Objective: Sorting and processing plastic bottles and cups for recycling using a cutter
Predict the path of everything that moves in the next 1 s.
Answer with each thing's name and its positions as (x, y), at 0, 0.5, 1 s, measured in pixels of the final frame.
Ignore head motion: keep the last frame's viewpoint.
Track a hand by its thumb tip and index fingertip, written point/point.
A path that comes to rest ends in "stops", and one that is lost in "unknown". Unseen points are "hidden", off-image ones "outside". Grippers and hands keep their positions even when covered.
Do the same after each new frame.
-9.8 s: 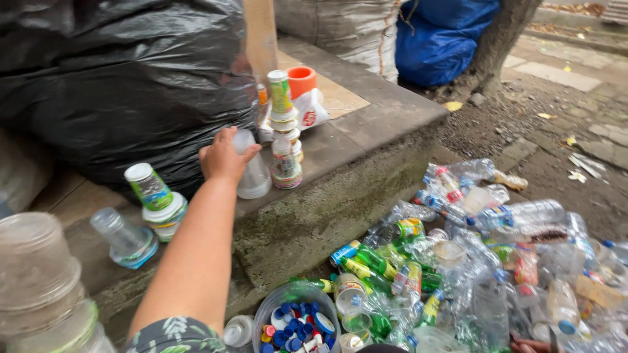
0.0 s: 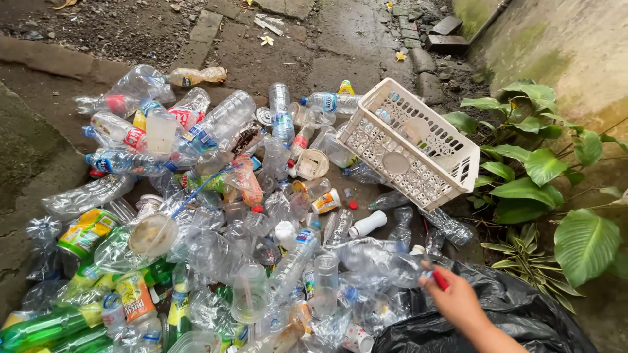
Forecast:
red-handled cutter: (439, 278) (429, 244) (380, 301)
crumpled clear plastic bottle: (381, 260) (406, 241) (412, 242)
right hand: (421, 281)/(423, 265) (419, 250)/(427, 243) (373, 314)/(372, 293)

